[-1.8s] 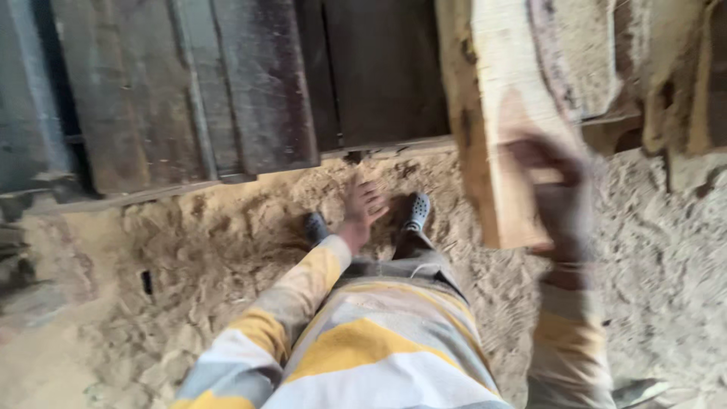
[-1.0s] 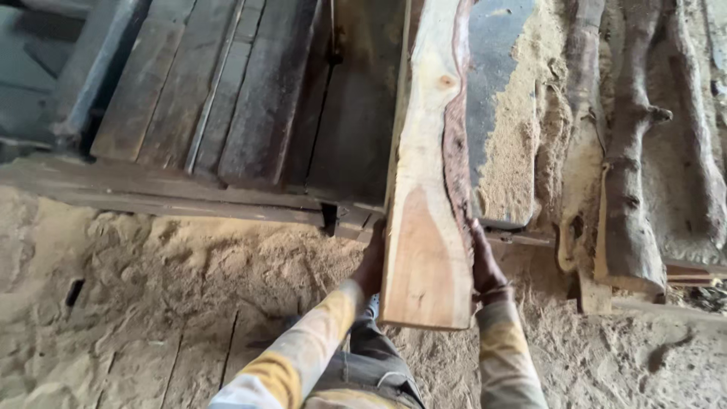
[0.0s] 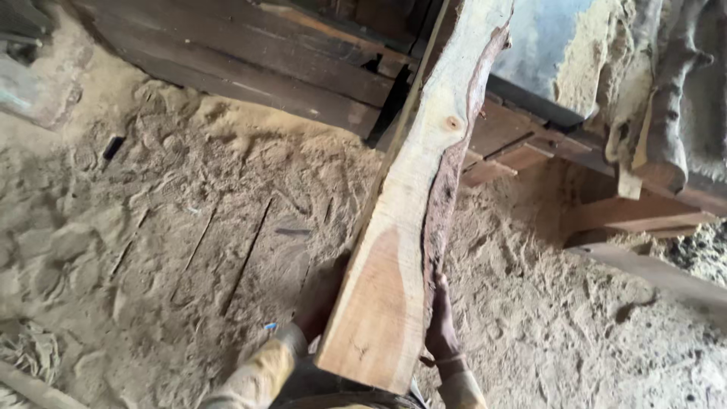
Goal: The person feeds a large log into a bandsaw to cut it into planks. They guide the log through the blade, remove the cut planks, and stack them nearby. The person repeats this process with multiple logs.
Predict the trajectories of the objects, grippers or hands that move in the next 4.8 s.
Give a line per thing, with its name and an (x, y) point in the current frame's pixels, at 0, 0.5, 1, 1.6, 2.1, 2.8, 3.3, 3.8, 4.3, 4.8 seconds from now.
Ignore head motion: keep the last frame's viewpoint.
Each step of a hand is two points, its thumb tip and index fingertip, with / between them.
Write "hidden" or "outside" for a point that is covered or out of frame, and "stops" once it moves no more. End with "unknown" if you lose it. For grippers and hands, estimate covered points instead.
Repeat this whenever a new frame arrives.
long sawn log with bark edge: (423, 182) (402, 218) (411, 180) (419, 105) (411, 59) outside outside outside outside outside
left hand: (344, 259)/(352, 264) (332, 303)/(349, 304) (342, 262)/(359, 266) (354, 203)/(370, 215) (355, 169)/(371, 178) (368, 122)/(381, 132) (375, 92)/(388, 98) (389, 53)/(396, 63) outside outside
right hand: (441, 286)/(430, 272) (434, 331)/(437, 312) (447, 289)/(444, 276) (455, 228)/(447, 223) (454, 190)/(450, 189) (469, 134)/(451, 140) (472, 88)/(450, 96) (439, 41)/(472, 29) outside outside

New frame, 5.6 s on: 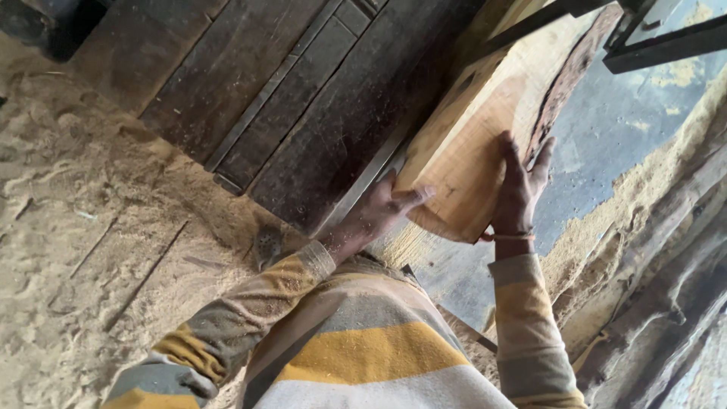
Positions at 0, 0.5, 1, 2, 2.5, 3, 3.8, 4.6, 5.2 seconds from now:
long sawn log with bark edge: (511, 102) (525, 106) (507, 97) (506, 152) (506, 152) (506, 152) outside outside outside
left hand: (430, 187)/(411, 168) (457, 164)/(440, 167) (482, 150)/(474, 179) (409, 204)/(391, 160) (332, 256)/(315, 206) (312, 268)/(318, 251) outside/(244, 408) outside outside
right hand: (510, 144)/(551, 138) (542, 102)/(553, 93) (564, 66)/(576, 69) (523, 151)/(532, 134) (507, 253)/(497, 233) (453, 340)/(436, 312) outside/(307, 394) outside outside

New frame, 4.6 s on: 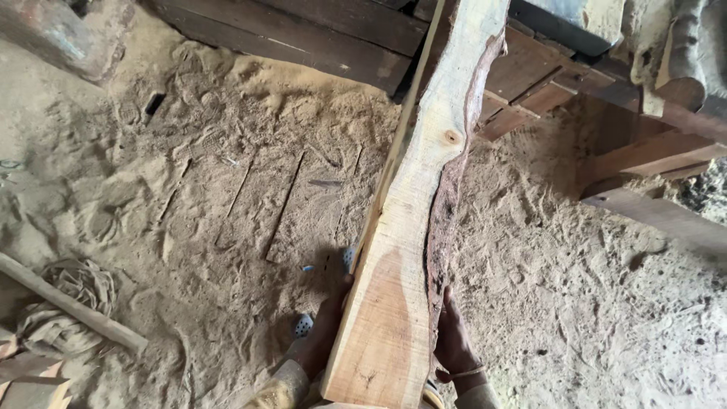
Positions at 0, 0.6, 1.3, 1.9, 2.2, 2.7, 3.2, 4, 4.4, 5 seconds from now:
long sawn log with bark edge: (418, 193) (414, 189) (412, 175) (411, 161) (408, 150) (440, 187) (417, 187) (465, 32) outside outside
left hand: (346, 280)/(367, 295) (339, 277)/(351, 287) (331, 261)/(351, 273) (347, 206)/(354, 214) (339, 202)/(359, 219) (377, 239)/(398, 262) (344, 237)/(366, 255) (399, 11)/(400, 27) outside outside
right hand: (431, 312)/(432, 286) (439, 297)/(421, 284) (428, 287)/(421, 280) (427, 269)/(411, 272) (418, 251)/(416, 234) (468, 282)/(465, 271) (438, 281)/(435, 272) (477, 37)/(463, 53) outside outside

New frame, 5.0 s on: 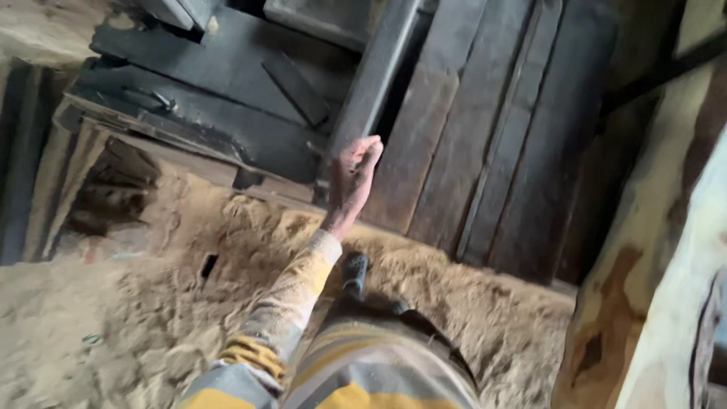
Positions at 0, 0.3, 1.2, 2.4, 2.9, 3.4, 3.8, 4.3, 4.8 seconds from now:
left hand: (381, 145)/(381, 138) (320, 88)/(319, 87) outside outside outside outside outside outside (323, 14)/(323, 23)
right hand: (515, 265)/(507, 250) (366, 140)/(367, 126) (333, 116)/(329, 112) (356, 40)/(355, 30) (354, 37)/(355, 27) (367, 17)/(369, 2) (372, 4)/outside (364, 12)/outside (344, 103)/(345, 106)

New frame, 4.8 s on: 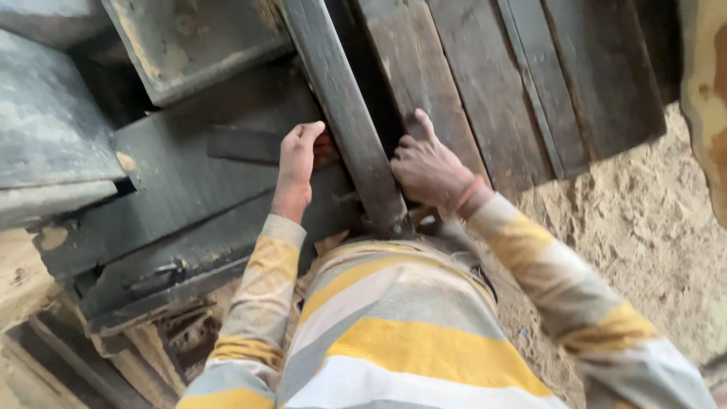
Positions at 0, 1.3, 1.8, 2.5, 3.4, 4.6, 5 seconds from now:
long sawn log with bark edge: (707, 91) (707, 91) outside outside outside outside outside
left hand: (316, 122)/(322, 128) (507, 184)/(485, 176) outside/(726, 142) outside outside outside outside
right hand: (407, 176)/(410, 176) (620, 151)/(608, 136) outside outside outside outside outside

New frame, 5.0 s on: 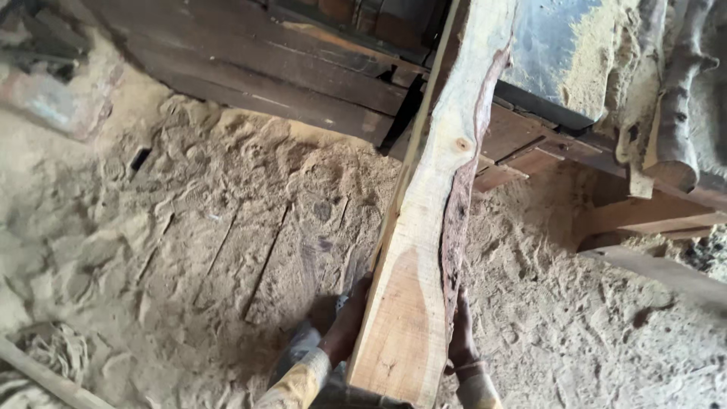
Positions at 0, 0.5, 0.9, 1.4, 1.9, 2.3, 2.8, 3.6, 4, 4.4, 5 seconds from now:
long sawn log with bark edge: (434, 193) (410, 233) (403, 239) (400, 236) (398, 233) (402, 234) (404, 230) (401, 222) (395, 206) stops
left hand: (368, 285)/(382, 285) (329, 343)/(347, 346) (330, 356)/(341, 347) (323, 348)/(337, 351) (323, 347)/(331, 341) (331, 350)/(331, 335) (326, 334)/(336, 338) (332, 299)/(334, 294) (339, 257)/(354, 272) (339, 254)/(354, 265) (340, 250)/(351, 264)
right hand: (464, 299)/(444, 289) (443, 358)/(438, 340) (432, 367)/(433, 345) (432, 352)/(430, 336) (430, 345)/(426, 334) (433, 344)/(432, 333) (433, 335)/(407, 334) (428, 313)/(427, 305) (401, 197)/(440, 185) (400, 185)/(439, 175) (402, 182)/(442, 172)

